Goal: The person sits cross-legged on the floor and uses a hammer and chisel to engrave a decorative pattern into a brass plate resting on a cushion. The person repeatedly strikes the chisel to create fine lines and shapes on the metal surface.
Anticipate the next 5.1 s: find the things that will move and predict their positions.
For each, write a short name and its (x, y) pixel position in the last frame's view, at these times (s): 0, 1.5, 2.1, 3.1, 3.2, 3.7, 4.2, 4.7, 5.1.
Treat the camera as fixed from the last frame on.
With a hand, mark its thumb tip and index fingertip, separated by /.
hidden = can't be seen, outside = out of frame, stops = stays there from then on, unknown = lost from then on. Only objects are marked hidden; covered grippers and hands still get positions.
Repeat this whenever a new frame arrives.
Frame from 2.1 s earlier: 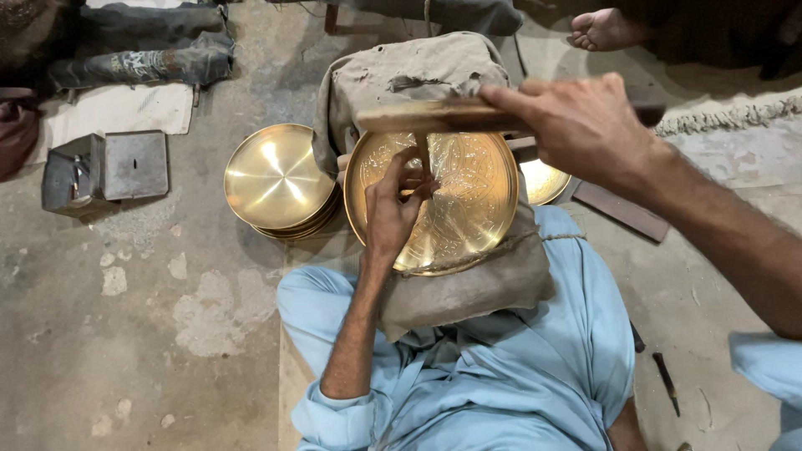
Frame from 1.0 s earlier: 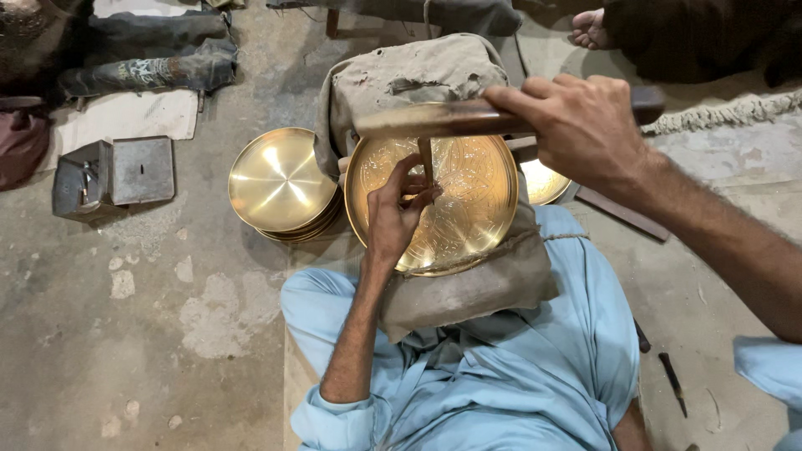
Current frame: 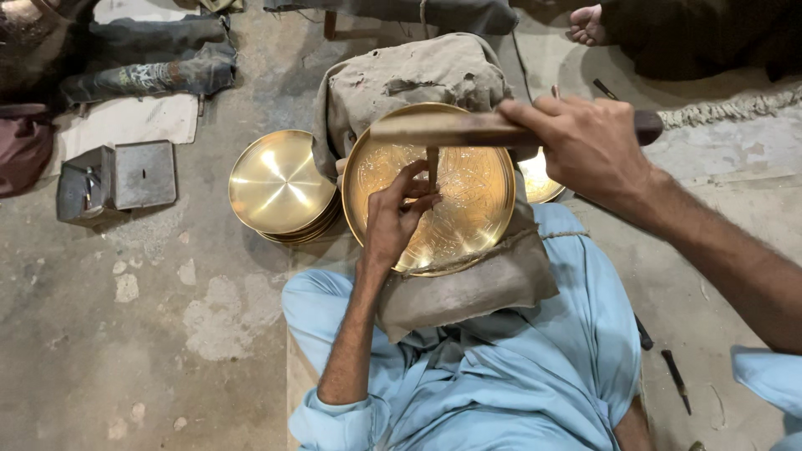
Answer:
wooden mallet stick: (514, 128) (542, 140) (528, 150) (580, 146) (528, 145) (500, 105) (503, 109) (502, 114) (492, 114)
small metal chisel: (432, 172) (441, 178) (445, 180) (420, 162) (422, 161) stops
left hand: (433, 198)/(427, 159) (438, 205)/(436, 169) (440, 208)/(439, 172) (431, 184)/(415, 147) stops
right hand: (545, 136)/(509, 113) (541, 159)/(538, 127) (559, 163)/(537, 136) (504, 251)/(512, 237) (512, 242)/(512, 221) (546, 144)/(520, 85) (531, 129)/(491, 69) (522, 133)/(490, 75) (542, 145)/(510, 92)

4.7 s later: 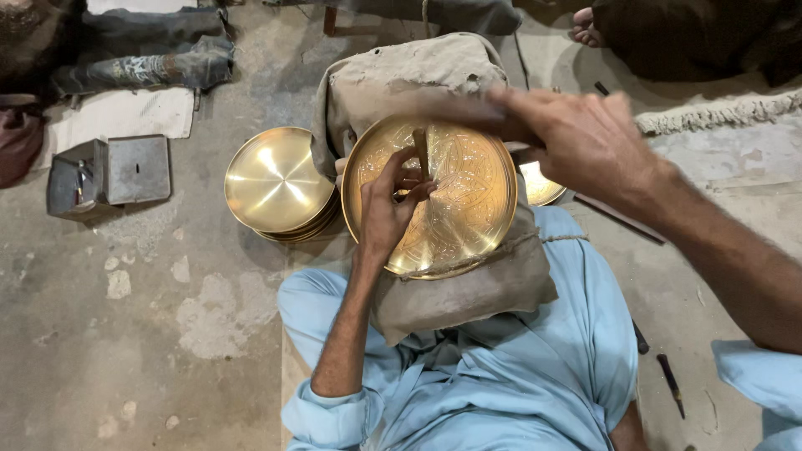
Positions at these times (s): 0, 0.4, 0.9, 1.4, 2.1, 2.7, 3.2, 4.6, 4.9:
wooden mallet stick: (504, 116) (494, 116) (494, 107) (520, 128) (532, 182) (557, 176) (588, 179) (550, 133) (546, 127)
small metal chisel: (424, 159) (426, 161) (430, 168) (442, 166) (468, 186) (468, 179) (469, 180) (441, 164) (435, 164)
left hand: (432, 185)/(417, 148) (435, 188)/(420, 149) (435, 192)/(423, 154) (434, 195)/(438, 156) (442, 205)/(466, 178) (448, 196)/(472, 166) (444, 198)/(468, 177) (434, 188)/(440, 154) (431, 187)/(430, 149)
right hand: (524, 136)/(493, 77) (543, 148)/(512, 94) (545, 147)/(531, 107) (564, 175)/(554, 134) (557, 221)/(567, 188) (549, 216)/(572, 176) (553, 220)/(576, 190) (575, 161)/(556, 103) (566, 141)/(527, 105)

